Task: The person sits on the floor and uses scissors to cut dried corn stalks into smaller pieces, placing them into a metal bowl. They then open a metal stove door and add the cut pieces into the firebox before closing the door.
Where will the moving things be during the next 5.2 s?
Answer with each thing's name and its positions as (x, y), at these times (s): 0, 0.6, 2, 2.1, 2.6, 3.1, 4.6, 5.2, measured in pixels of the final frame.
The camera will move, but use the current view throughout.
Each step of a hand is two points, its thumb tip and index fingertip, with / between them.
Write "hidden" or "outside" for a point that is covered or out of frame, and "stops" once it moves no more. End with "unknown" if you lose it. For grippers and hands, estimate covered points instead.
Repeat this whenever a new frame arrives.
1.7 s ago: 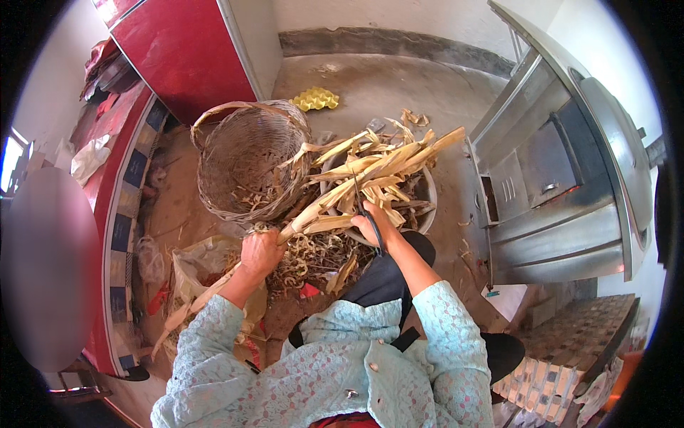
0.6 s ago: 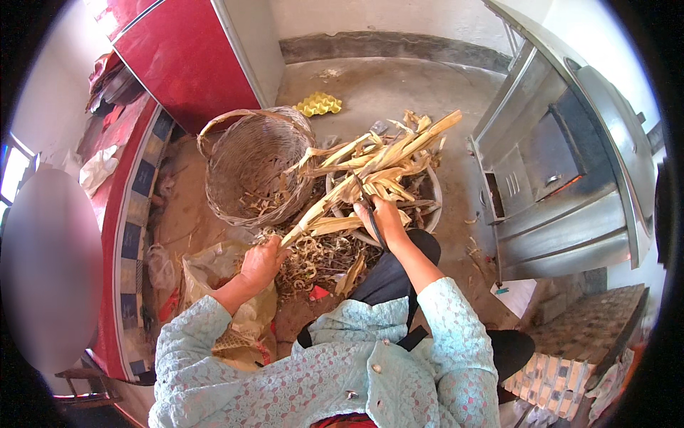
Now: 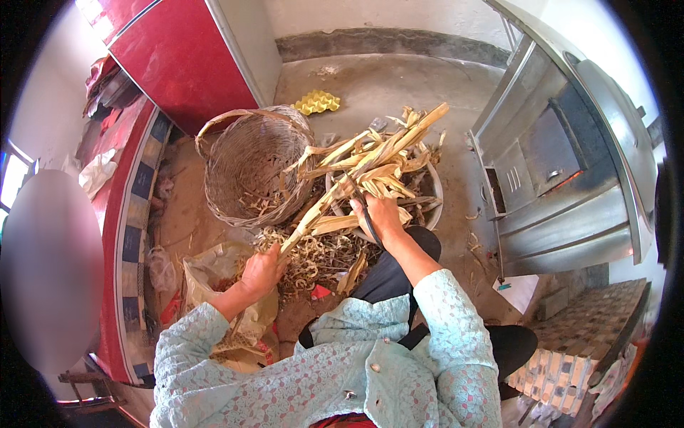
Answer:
black-handled scissors: (366, 213) (363, 218) (429, 205) (426, 204) (392, 202) (384, 199) (390, 200) (376, 209)
long dried corn stalk: (310, 218) (290, 216) (293, 219) (286, 226) (298, 204) (312, 213) (317, 232) (303, 233)
left hand: (286, 260)/(276, 254) (260, 261)/(250, 256) (251, 257)/(236, 221) (241, 256)/(230, 233) (269, 245)/(258, 246) (290, 253)/(277, 253) (294, 268)/(282, 257) (279, 280)/(273, 269)
right hand: (354, 202)/(365, 203) (350, 208)/(360, 193) (425, 175)/(425, 176) (421, 174)/(420, 176) (375, 184)/(372, 187) (367, 198)/(367, 186) (368, 192)/(370, 198) (367, 203)/(370, 202)

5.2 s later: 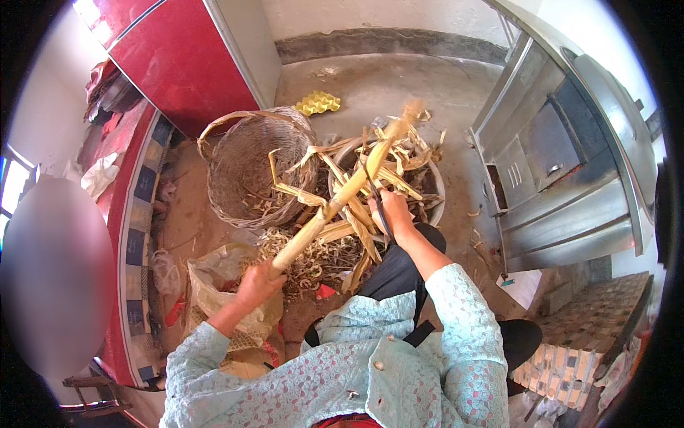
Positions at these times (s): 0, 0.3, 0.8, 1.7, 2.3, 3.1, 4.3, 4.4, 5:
black-handled scissors: (379, 208) (380, 216) (402, 202) (409, 190) (388, 194) (390, 195) (387, 199) (387, 198) (386, 205)
long dried corn stalk: (308, 232) (269, 225) (336, 209) (309, 208) (319, 205) (324, 211) (320, 220) (319, 223) (280, 195)
left hand: (284, 279)/(278, 268) (250, 263)/(243, 253) (320, 223)/(320, 213) (280, 247)/(265, 246) (290, 239)/(281, 227) (290, 241)/(287, 236) (288, 256)/(286, 243) (287, 256)/(285, 244) (267, 227)/(257, 213)
right hand: (370, 201)/(373, 201) (368, 208)/(374, 207) (389, 183)/(382, 182) (406, 170)/(394, 179) (371, 196)/(371, 186) (375, 195)/(371, 189) (373, 194)/(372, 200) (373, 195)/(374, 205) (372, 198)/(375, 205)

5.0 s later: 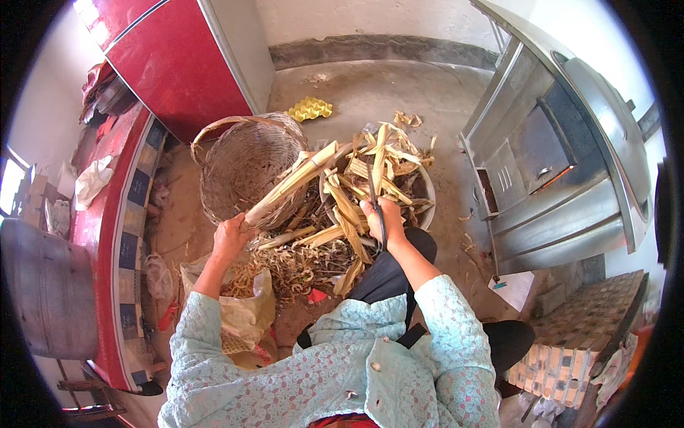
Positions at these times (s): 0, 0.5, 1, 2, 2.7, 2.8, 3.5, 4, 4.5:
black-handled scissors: (377, 209) (394, 213) (415, 206) (373, 205) (364, 211) (362, 209) (359, 215) stops
long dried corn stalk: (273, 199) (343, 210) (326, 225) (322, 212) (311, 216) (310, 212) (310, 209) (309, 211) (282, 217)
left hand: (260, 231)/(250, 217) (333, 242)/(326, 229) (295, 252)/(286, 235) (299, 251)/(286, 232) (285, 267)/(279, 256) (281, 264)/(275, 254) (282, 253)/(274, 237) (283, 259)/(279, 248) (263, 244)/(255, 228)
right hand: (363, 202)/(366, 209) (373, 190)/(365, 187) (411, 176)/(406, 182) (354, 203)/(363, 197) (360, 212)/(364, 209) (357, 211)/(362, 208) (343, 211)/(358, 204) (348, 205)/(359, 211) (351, 215)/(363, 219)

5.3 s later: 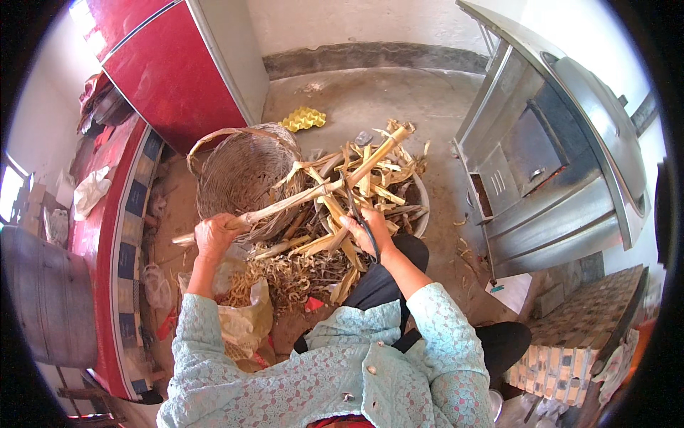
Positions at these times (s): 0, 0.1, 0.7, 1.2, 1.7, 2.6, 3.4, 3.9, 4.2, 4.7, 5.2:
black-handled scissors: (356, 214) (355, 216) (358, 211) (366, 209) (343, 224) (347, 221) (352, 221) (351, 220) (342, 225) (350, 223) (347, 227)
long dried corn stalk: (273, 209) (276, 218) (299, 229) (298, 208) (314, 195) (320, 202) (327, 205) (325, 206) (313, 211) (321, 210) (313, 217)
left hand: (245, 230)/(234, 224) (256, 247)/(246, 246) (281, 264)/(265, 269) (279, 254)/(282, 241) (313, 234)/(303, 213) (315, 230)/(306, 212) (316, 230)/(311, 206) (321, 227)/(311, 214) (314, 233)/(305, 225) (312, 229)/(310, 213) (314, 235)/(310, 228)
right hand: (343, 218)/(350, 223) (341, 218)/(345, 224) (351, 203)/(345, 217) (360, 196)/(354, 211) (330, 233)/(332, 224) (329, 225)/(335, 218) (338, 224)/(343, 212) (344, 222)/(348, 216) (337, 230)/(345, 223) (334, 220)/(340, 215) (334, 227)/(345, 231)

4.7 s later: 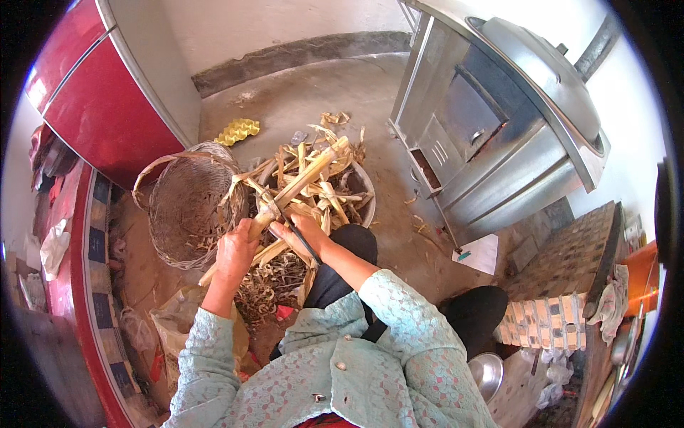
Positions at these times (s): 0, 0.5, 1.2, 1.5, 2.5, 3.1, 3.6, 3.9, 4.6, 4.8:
black-handled scissors: (291, 226) (285, 231) (281, 230) (284, 223) (284, 224) (274, 221) (374, 207) (433, 247) (448, 278) (459, 290)
long dried corn stalk: (262, 219) (259, 227) (271, 232) (254, 218) (325, 242) stops
left hand: (257, 239)/(251, 224) (258, 245)/(254, 239) (266, 246)/(260, 239) (257, 230)/(250, 226) (300, 221)/(292, 202) (284, 209)/(285, 200) (377, 202)/(379, 189) (436, 230)/(437, 212) (423, 279)/(425, 267) (426, 287)/(431, 276)
right hand: (273, 226)/(281, 220) (276, 233)/(289, 235) (275, 234)/(284, 232) (284, 218)/(295, 230) (286, 227)/(296, 202) (301, 246)/(299, 206) (353, 249)/(355, 234) (399, 255)/(400, 252) (432, 291)/(431, 294) (449, 301)/(449, 304)

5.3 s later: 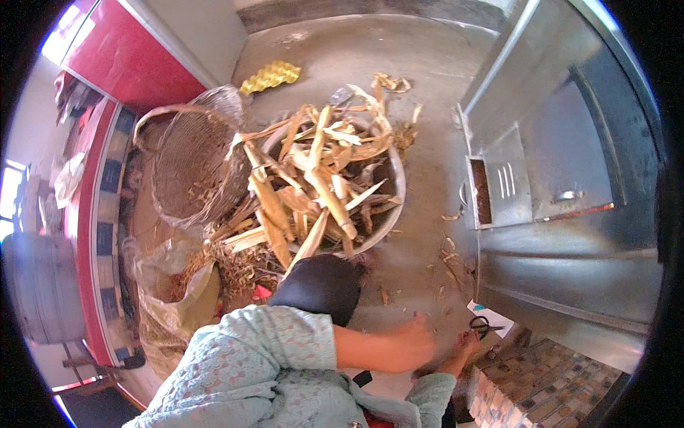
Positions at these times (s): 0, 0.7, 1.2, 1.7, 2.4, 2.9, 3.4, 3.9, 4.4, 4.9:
yellowish woven sack: (176, 300) (176, 300) (165, 321) (183, 327) (180, 329) (172, 328) (175, 322) (171, 324) (162, 315) (166, 316)
left hand: (410, 356)/(420, 345) (440, 296)/(444, 289) (225, 288)/(218, 271) (220, 315)/(215, 296) (213, 313)/(200, 305) (190, 314)/(188, 323) (197, 316)/(196, 323) (160, 313)/(164, 322) (170, 280)/(156, 274) (237, 299)/(234, 294)
right hand: (468, 331)/(467, 331) (412, 297)/(414, 286) (327, 288)/(329, 269) (329, 286)/(331, 266) (330, 283)/(329, 263) (327, 284)/(326, 264) (323, 284)/(322, 265) (323, 289)/(324, 269) stops

